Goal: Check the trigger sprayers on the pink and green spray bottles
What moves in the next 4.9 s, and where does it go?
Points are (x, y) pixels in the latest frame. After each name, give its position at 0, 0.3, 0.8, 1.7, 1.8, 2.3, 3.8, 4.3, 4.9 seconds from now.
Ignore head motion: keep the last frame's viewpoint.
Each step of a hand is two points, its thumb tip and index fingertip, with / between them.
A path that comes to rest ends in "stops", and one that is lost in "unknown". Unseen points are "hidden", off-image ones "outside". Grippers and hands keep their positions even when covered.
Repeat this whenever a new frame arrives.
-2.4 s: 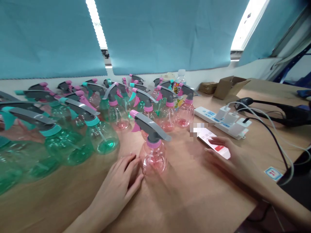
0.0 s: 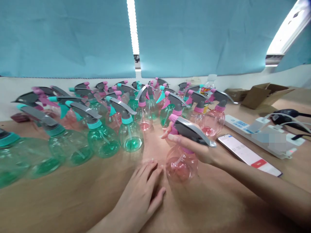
right hand: (169, 139)/(165, 130) (173, 135)/(172, 142) (166, 145)/(157, 124) (177, 147)/(168, 143) (176, 147)/(164, 139) (177, 146)/(164, 131) (178, 148)/(174, 147) unknown

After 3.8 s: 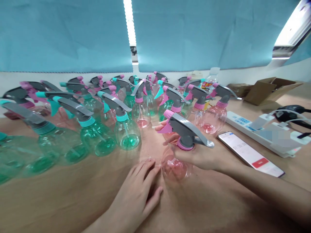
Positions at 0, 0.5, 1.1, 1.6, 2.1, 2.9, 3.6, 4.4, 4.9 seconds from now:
pink spray bottle with grey trigger head: (181, 150) (181, 149) (182, 148) (182, 148) (182, 148) (183, 148) hidden (180, 145) (162, 134)
left hand: (159, 186)/(163, 167) (159, 186)/(164, 166) (159, 186)/(163, 167) (158, 186)/(163, 167) (158, 187)/(163, 168) (159, 187)/(163, 167) (158, 187)/(162, 169) (159, 185)/(163, 168) (147, 195)/(152, 177)

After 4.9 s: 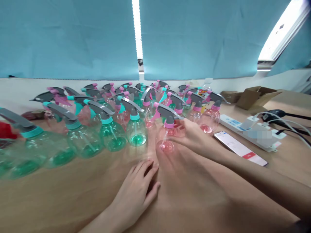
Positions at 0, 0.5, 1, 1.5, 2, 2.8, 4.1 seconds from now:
pink spray bottle with grey trigger head: (168, 129) (157, 120) stops
pink spray bottle with grey trigger head: (177, 114) (177, 114) (177, 114) (181, 119) (206, 136) (198, 137) (192, 140)
left hand: (156, 181)/(160, 167) (155, 183)/(160, 169) (155, 181)/(160, 166) (165, 180)/(171, 169) (174, 181)/(180, 166) (171, 170)/(177, 157) (166, 166)/(169, 155)
right hand: (168, 137)/(171, 125) (157, 127)/(159, 115) (183, 117)/(187, 114) (176, 122)/(182, 118) (196, 128)/(191, 112) (185, 127)/(179, 125) (181, 139)/(175, 124)

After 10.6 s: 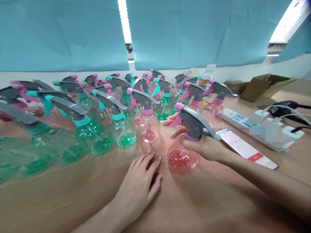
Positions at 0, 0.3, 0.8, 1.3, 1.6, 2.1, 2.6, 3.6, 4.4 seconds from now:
right hand: (179, 141)/(169, 124) (181, 142)/(168, 126) (182, 141)/(173, 133) (179, 140)/(167, 118) (179, 140)/(168, 119) (180, 140)/(167, 120) (180, 140)/(167, 121) (179, 139)/(169, 121) (177, 146)/(178, 120)

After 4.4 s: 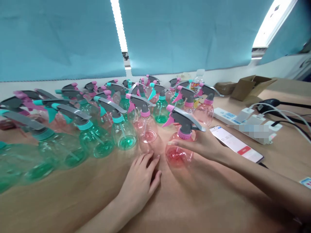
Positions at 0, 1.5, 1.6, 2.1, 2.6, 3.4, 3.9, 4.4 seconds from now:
pink spray bottle with grey trigger head: (182, 140) (167, 115) stops
pink spray bottle with grey trigger head: (188, 107) (188, 107) (188, 107) (188, 107) (196, 116) (204, 145) (190, 146) (177, 146)
left hand: (158, 170)/(161, 158) (157, 170)/(160, 158) (157, 170)/(160, 158) (166, 170)/(172, 161) (178, 172)/(186, 164) (170, 177)/(175, 166) (159, 176)/(165, 163) (158, 176)/(161, 162)
right hand: (172, 143)/(172, 121) (170, 119)/(173, 108) (174, 117)/(175, 109) (188, 111)/(193, 103) (189, 117)/(194, 111) (186, 136)/(179, 125) unknown

